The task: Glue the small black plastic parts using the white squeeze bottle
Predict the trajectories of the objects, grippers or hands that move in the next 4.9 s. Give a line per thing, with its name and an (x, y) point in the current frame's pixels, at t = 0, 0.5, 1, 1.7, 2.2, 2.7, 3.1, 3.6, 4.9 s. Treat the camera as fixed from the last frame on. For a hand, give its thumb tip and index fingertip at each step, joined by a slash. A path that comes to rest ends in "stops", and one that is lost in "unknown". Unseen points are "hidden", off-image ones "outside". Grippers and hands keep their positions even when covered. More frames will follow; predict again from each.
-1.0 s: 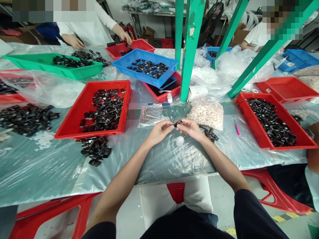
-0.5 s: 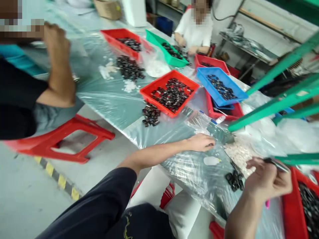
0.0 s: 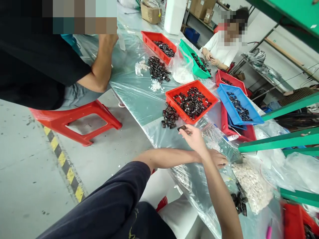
small black plastic part: hidden hidden hidden hidden (251, 213) (253, 183) (241, 160) (229, 158) (229, 162)
right hand: (180, 128)/(180, 130) (196, 171)/(187, 163) (243, 217)/(242, 210) (241, 217)/(237, 212) (254, 214)/(246, 214) (261, 186)/(252, 184) (246, 162)/(243, 162) (228, 161)/(225, 162) (225, 162)/(222, 161)

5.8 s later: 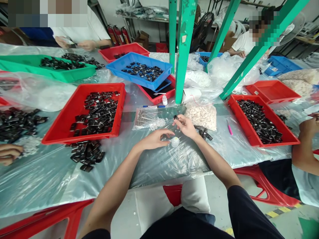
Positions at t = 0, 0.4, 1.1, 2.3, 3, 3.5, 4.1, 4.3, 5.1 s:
white squeeze bottle: (175, 141) (175, 142) (163, 122) (155, 119) stops
small black plastic part: (176, 118) (176, 118) (176, 118) (175, 118) (174, 119) (173, 121) (172, 122) stops
left hand: (171, 141)/(175, 136) (174, 146)/(178, 138) (166, 124)/(164, 120) (157, 117)/(156, 116) (157, 117)/(156, 118) stops
right hand: (174, 120)/(174, 121) (175, 120)/(173, 119) (175, 120)/(174, 121) (175, 121)/(173, 121) (174, 121)/(173, 122) (173, 123)/(172, 124) (172, 125)/(172, 127) stops

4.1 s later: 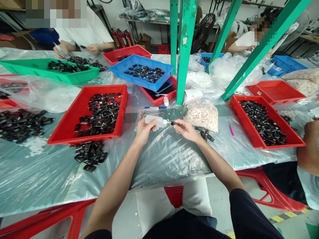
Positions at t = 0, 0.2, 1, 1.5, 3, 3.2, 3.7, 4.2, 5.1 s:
right hand: (173, 126)/(174, 128) (173, 126)/(173, 128) (173, 127)/(172, 129) (173, 128)/(172, 129) (173, 127)/(169, 126) (173, 125)/(168, 121) (174, 123)/(169, 119) stops

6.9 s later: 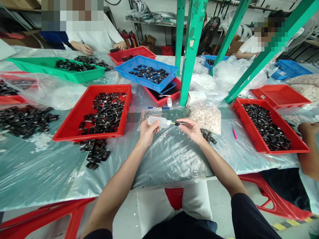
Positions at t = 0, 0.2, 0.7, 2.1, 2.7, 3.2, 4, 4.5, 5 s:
white squeeze bottle: (159, 122) (159, 122) (158, 122) (185, 149) stops
small black plastic part: (178, 123) (178, 123) (179, 122) (178, 118) (178, 120) (175, 127) stops
left hand: (161, 120)/(161, 119) (161, 120)/(161, 119) (158, 119)/(160, 118) (181, 136)/(182, 134) (178, 134)/(180, 135) (171, 125)/(170, 126) (173, 127)/(171, 127) (174, 127)/(172, 128) (169, 123)/(169, 126)
right hand: (179, 126)/(176, 122) (179, 125)/(176, 122) (180, 124)/(177, 120) (182, 119)/(183, 117) (180, 122)/(180, 119) (174, 128)/(175, 126) stops

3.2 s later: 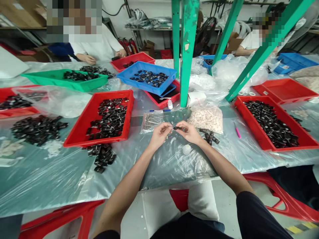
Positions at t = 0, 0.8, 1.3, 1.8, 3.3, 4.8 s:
small black plastic part: (176, 128) (174, 129) (174, 129) (176, 128) (83, 167) (83, 167)
left hand: (172, 127)/(171, 127) (173, 128)/(172, 129) (174, 129)/(173, 129) (170, 124)/(170, 128) (177, 135)/(177, 139) (188, 153)/(187, 147)
right hand: (175, 129)/(176, 127) (175, 130)/(174, 128) (176, 130)/(174, 130) (175, 130)/(174, 127) (168, 160)/(162, 158) (199, 142)/(199, 138)

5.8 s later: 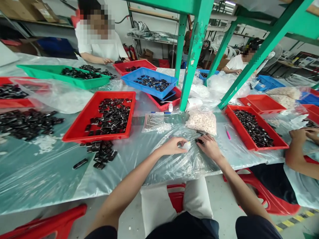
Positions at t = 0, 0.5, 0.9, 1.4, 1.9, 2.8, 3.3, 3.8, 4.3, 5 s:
white squeeze bottle: (187, 145) (187, 146) (187, 146) (187, 146) (187, 146) (187, 146) (188, 145) (185, 140) (182, 135) (176, 128)
small black plastic part: (199, 141) (199, 141) (199, 141) (199, 141) (199, 141) (199, 141) (199, 143) (197, 141) (191, 145) (188, 129)
pink pen-shaped tool: (228, 134) (228, 134) (228, 134) (228, 134) (230, 137) hidden hidden hidden (303, 130) hidden
left hand: (188, 151)/(189, 144) (188, 150)/(187, 144) (188, 150)/(187, 144) (188, 150)/(187, 144) (188, 150)/(187, 145) (188, 150)/(187, 146) (189, 151)/(188, 145) (188, 143)/(186, 139) (184, 138)/(182, 133) (179, 131)/(175, 128)
right hand: (198, 143)/(197, 140) (196, 142)/(197, 139) (196, 142)/(196, 139) (196, 142)/(196, 140) (230, 136)/(231, 136) (208, 145)/(207, 144) (198, 144)/(196, 142) (197, 141)/(195, 140) (189, 147)/(188, 147) (184, 129)/(186, 134)

